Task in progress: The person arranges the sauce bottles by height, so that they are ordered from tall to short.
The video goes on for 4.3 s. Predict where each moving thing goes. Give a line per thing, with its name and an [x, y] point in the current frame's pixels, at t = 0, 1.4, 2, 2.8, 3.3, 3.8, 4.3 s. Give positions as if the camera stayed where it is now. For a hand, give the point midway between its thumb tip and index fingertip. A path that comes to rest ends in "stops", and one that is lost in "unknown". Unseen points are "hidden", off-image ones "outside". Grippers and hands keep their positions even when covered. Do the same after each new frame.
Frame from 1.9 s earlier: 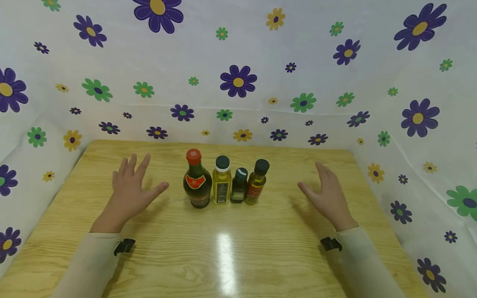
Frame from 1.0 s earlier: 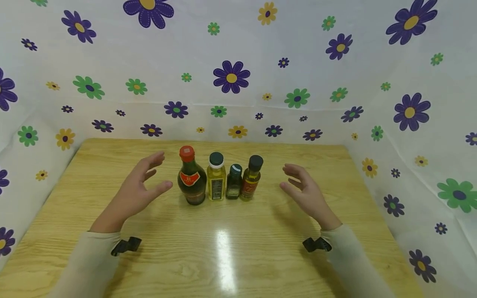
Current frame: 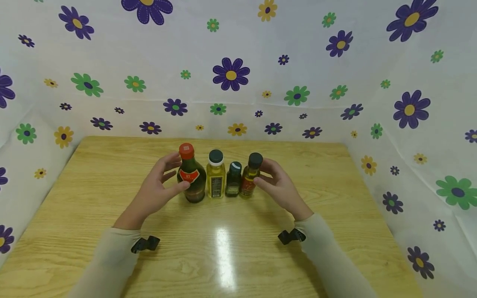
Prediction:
large dark green bottle with red cap: [192, 178] [192, 177] [192, 177] [192, 177] [191, 177] [185, 176] [179, 171]
left hand: [188, 167] [195, 172] [195, 171] [196, 173] [196, 174] [190, 172] [184, 168]

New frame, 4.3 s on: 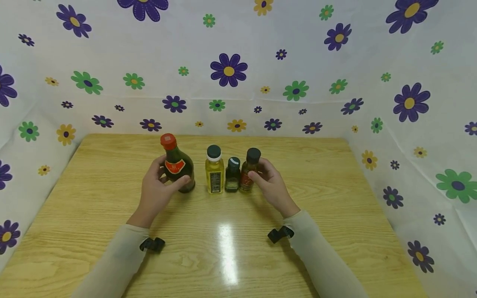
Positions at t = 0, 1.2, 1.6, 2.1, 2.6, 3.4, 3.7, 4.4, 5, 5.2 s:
large dark green bottle with red cap: [178, 167] [174, 151] [174, 148] [175, 139] [177, 136] [179, 139] stops
left hand: [183, 165] [180, 149] [180, 146] [180, 138] [182, 135] [184, 137] stops

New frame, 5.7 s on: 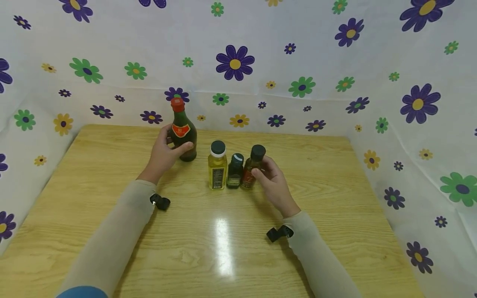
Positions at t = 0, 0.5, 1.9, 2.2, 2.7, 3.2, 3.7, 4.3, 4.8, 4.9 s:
left hand: [187, 134] [184, 132] [213, 161] [216, 163] [218, 163] stops

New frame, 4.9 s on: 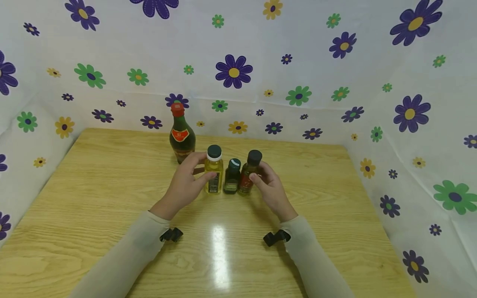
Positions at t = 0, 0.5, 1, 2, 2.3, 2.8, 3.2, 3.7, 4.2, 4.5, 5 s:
clear bottle of yellow oil: [214, 171] [209, 159] [214, 150] [214, 145] stops
left hand: [218, 164] [213, 149] [216, 140] [216, 134] [217, 135] [215, 134] [215, 135] [211, 137] [230, 165] [233, 171] [233, 171]

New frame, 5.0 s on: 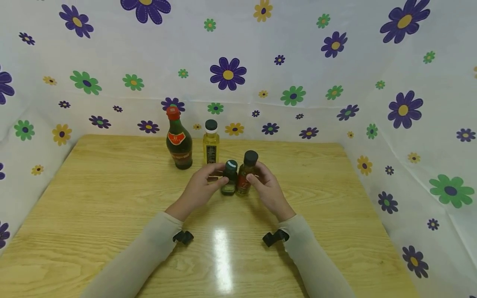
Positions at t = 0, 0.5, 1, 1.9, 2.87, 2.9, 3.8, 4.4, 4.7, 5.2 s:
red-labelled bottle with black cap: [247, 175] [247, 174] [247, 174] [249, 170] [243, 149] stops
right hand: [248, 167] [248, 168] [247, 168] [250, 166] [244, 144] stops

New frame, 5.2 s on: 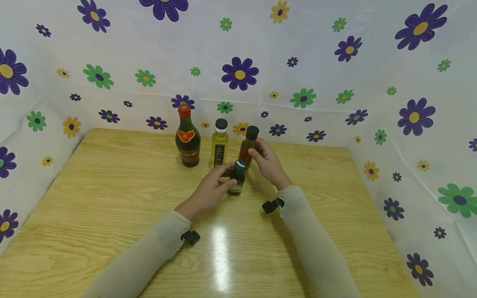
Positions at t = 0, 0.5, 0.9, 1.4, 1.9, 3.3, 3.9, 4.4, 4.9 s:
small dark green bottle: [237, 179] [237, 179] [237, 179] [237, 179] [237, 179] [237, 178] [242, 175] [266, 169] [277, 160]
left hand: [238, 172] [238, 172] [238, 172] [238, 172] [220, 161] [192, 131] unknown
right hand: [250, 143] [250, 144] [257, 146] [264, 160] [261, 166] [238, 174] [244, 171] [268, 166] [278, 156]

